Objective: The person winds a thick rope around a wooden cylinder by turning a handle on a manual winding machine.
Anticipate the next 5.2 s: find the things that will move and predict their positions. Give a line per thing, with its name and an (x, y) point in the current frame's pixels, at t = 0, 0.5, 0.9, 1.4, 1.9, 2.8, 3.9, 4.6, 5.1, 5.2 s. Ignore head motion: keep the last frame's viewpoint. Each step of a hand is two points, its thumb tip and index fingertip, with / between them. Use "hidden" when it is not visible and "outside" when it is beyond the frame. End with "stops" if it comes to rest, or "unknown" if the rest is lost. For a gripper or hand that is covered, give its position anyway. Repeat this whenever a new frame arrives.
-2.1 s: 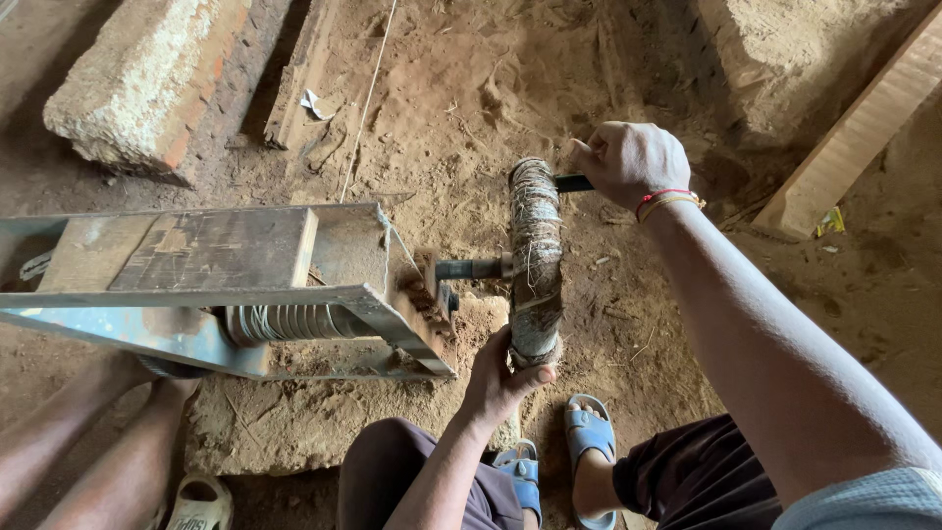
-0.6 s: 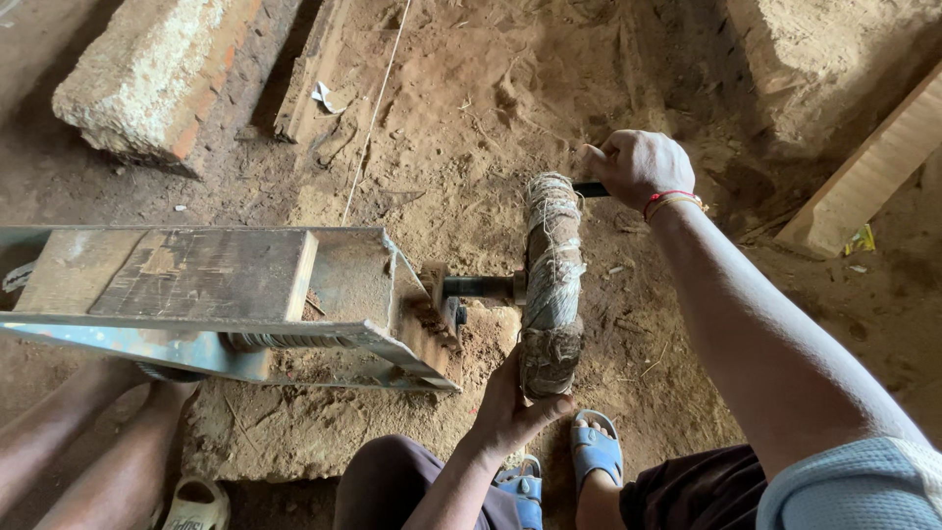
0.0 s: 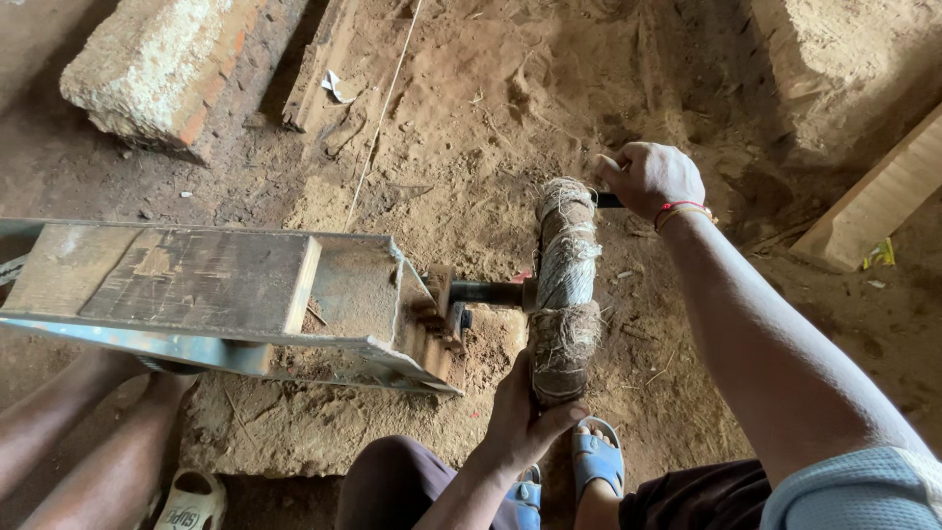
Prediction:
rope-wrapped hand wheel with crank handle: (565, 290) (566, 291) (562, 284) (554, 281) (554, 281) (549, 311) (543, 299) (540, 301) (543, 305) (546, 312)
left hand: (578, 414)/(556, 347) (593, 392)/(559, 339) (585, 376)/(568, 338) (588, 355)/(564, 315) (597, 333)/(524, 264) (588, 267)/(528, 193) (577, 243)/(526, 188) (581, 222)/(542, 192) (573, 242)/(537, 191) (570, 270)/(543, 190)
right hand: (598, 164)/(617, 174) (596, 169)/(615, 184) (593, 193)/(615, 203) (577, 225)/(600, 218) (572, 229)/(593, 227) (574, 278)/(591, 246) (567, 297)/(591, 267) (566, 315)/(586, 298) (565, 323)/(584, 304) (562, 320)/(583, 306)

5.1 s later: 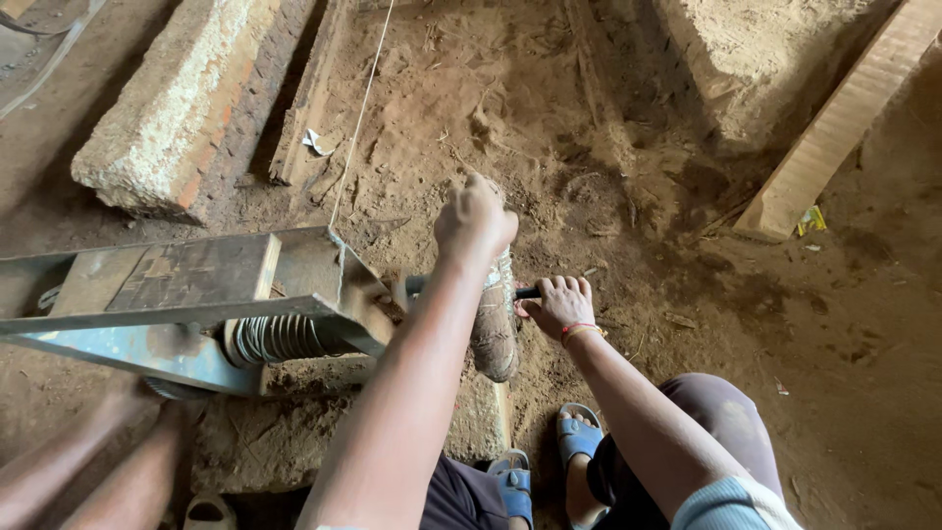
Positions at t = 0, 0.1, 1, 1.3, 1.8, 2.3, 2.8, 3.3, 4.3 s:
left hand: (499, 223)/(466, 188) (496, 245)/(462, 183) (501, 270)/(462, 205) (503, 254)/(465, 189) (489, 233)/(476, 204) (479, 219)/(455, 177) (486, 209)/(466, 179) (493, 208)/(482, 198) (517, 185)/(486, 164)
right hand: (523, 304)/(539, 286) (520, 303)/(539, 288) (522, 325)/(545, 308) (532, 336)/(549, 315) (530, 359)/(543, 335) (530, 362)/(544, 345) (535, 368)/(548, 352) (536, 364)/(554, 355) (529, 377)/(558, 367)

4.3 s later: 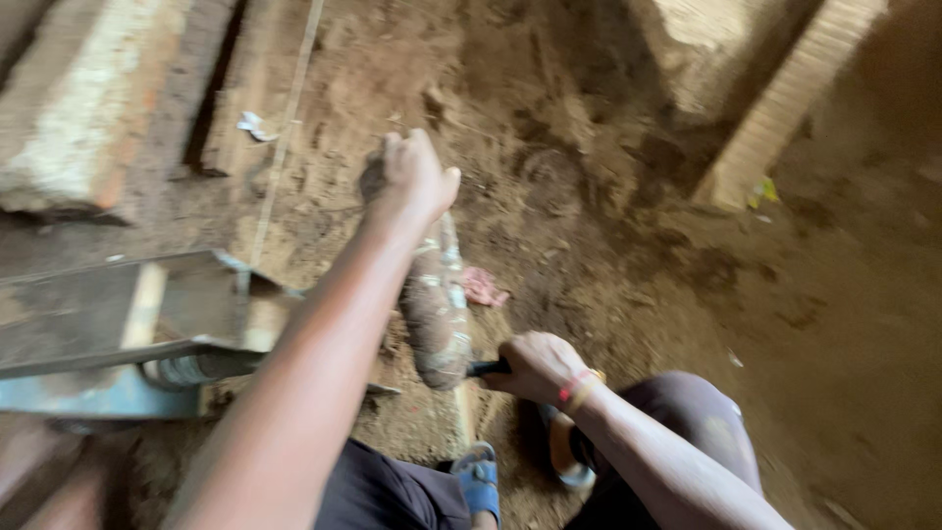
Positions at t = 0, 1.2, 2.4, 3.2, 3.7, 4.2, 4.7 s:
left hand: (453, 177)/(417, 155) (429, 199)/(413, 162) (465, 169)/(442, 165) (434, 329)/(438, 295) (413, 325)/(439, 305) (407, 368)/(430, 315) (422, 375)/(446, 320)
right hand: (481, 386)/(512, 371) (494, 370)/(510, 355) (394, 302)/(423, 213) (398, 276)/(409, 194) (399, 241)/(410, 171) (393, 215)/(416, 171) (400, 207)/(417, 188)

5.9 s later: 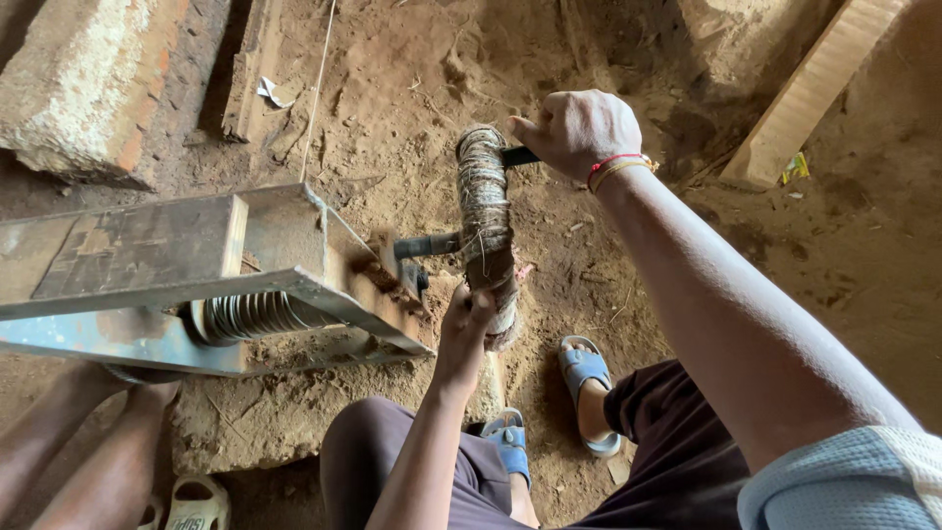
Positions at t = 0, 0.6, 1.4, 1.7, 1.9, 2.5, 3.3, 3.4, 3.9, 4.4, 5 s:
rope-wrapped hand wheel with crank handle: (487, 236) (488, 227) (482, 223) (480, 222) (479, 220) (485, 209) (486, 221) (485, 223) (486, 237) stops
left hand: (486, 301)/(500, 292) (515, 328)/(503, 298) (518, 313)/(445, 268) (517, 305)/(442, 266) (515, 292)/(443, 258) (521, 252)/(454, 211) (513, 207)/(458, 181) (507, 205)/(454, 181) (506, 175)/(456, 181) (504, 148)/(493, 172) (504, 133)/(498, 148)
right hand: (511, 124)/(556, 140) (509, 107)/(547, 122) (499, 105)/(533, 115) (498, 104)/(533, 120) (496, 106)/(530, 119) (504, 114)/(534, 129) (507, 136)/(531, 146) (506, 158)/(529, 152) (508, 186)/(527, 170) (513, 216)/(529, 202) (513, 236)/(533, 228)

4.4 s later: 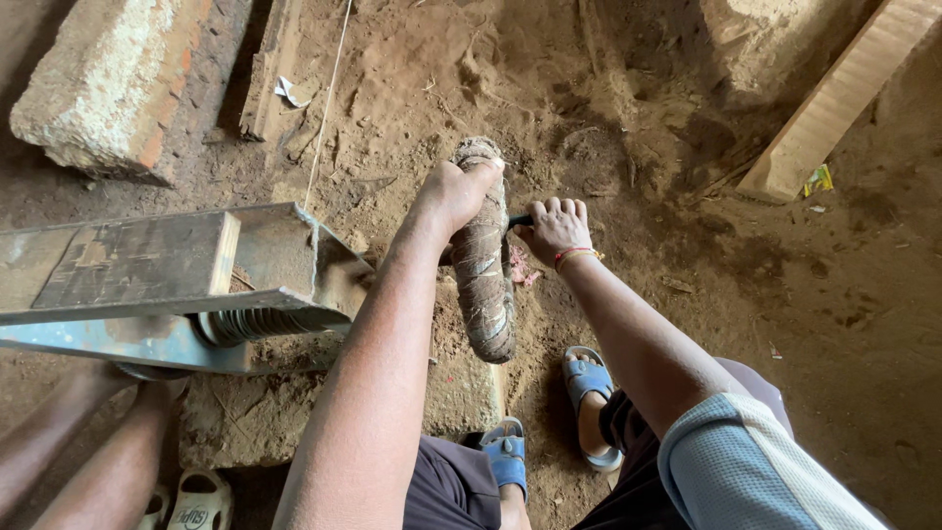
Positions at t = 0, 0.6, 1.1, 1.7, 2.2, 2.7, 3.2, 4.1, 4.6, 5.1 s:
left hand: (498, 167)/(489, 189) (500, 151)/(496, 164) (487, 146)/(466, 163) (478, 224)/(459, 154) (478, 189)/(465, 140) (472, 178)/(461, 156) (491, 216)/(449, 153) (487, 209)/(461, 139) (481, 195)/(466, 149) (482, 175)/(464, 143)
right hand: (515, 228)/(532, 214) (514, 248)/(536, 240) (512, 258)/(533, 250) (510, 268)/(528, 256) (516, 297)/(537, 284) (512, 315)/(536, 305) (509, 319)/(536, 312) (516, 335)/(543, 331) (522, 346)/(548, 340) (527, 348)/(547, 341)

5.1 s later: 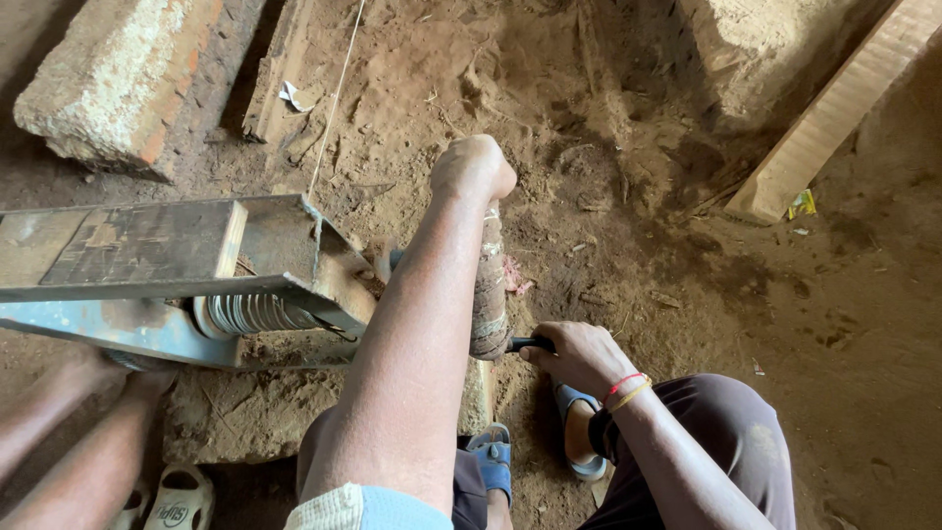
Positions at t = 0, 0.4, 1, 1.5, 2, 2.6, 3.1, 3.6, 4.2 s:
rope-wrapped hand wheel with crank handle: (490, 258) (492, 259) (500, 237) (493, 243) (485, 251) (499, 252) (490, 250) stops
left hand: (486, 183)/(469, 151) (490, 175)/(478, 151) (497, 164)/(492, 160) (518, 148)/(495, 150) (463, 348)/(463, 304) (520, 368)/(481, 291) (496, 360)/(497, 280) (501, 356)/(495, 283) (476, 354)/(482, 298)
right hand: (524, 354)/(544, 348) (530, 359)/(542, 348) (453, 298)/(495, 211) (458, 276)/(490, 190) (465, 249)/(489, 162) (464, 185)/(490, 140) (463, 174)/(484, 156) (519, 235)/(546, 230) (520, 152)/(552, 166)

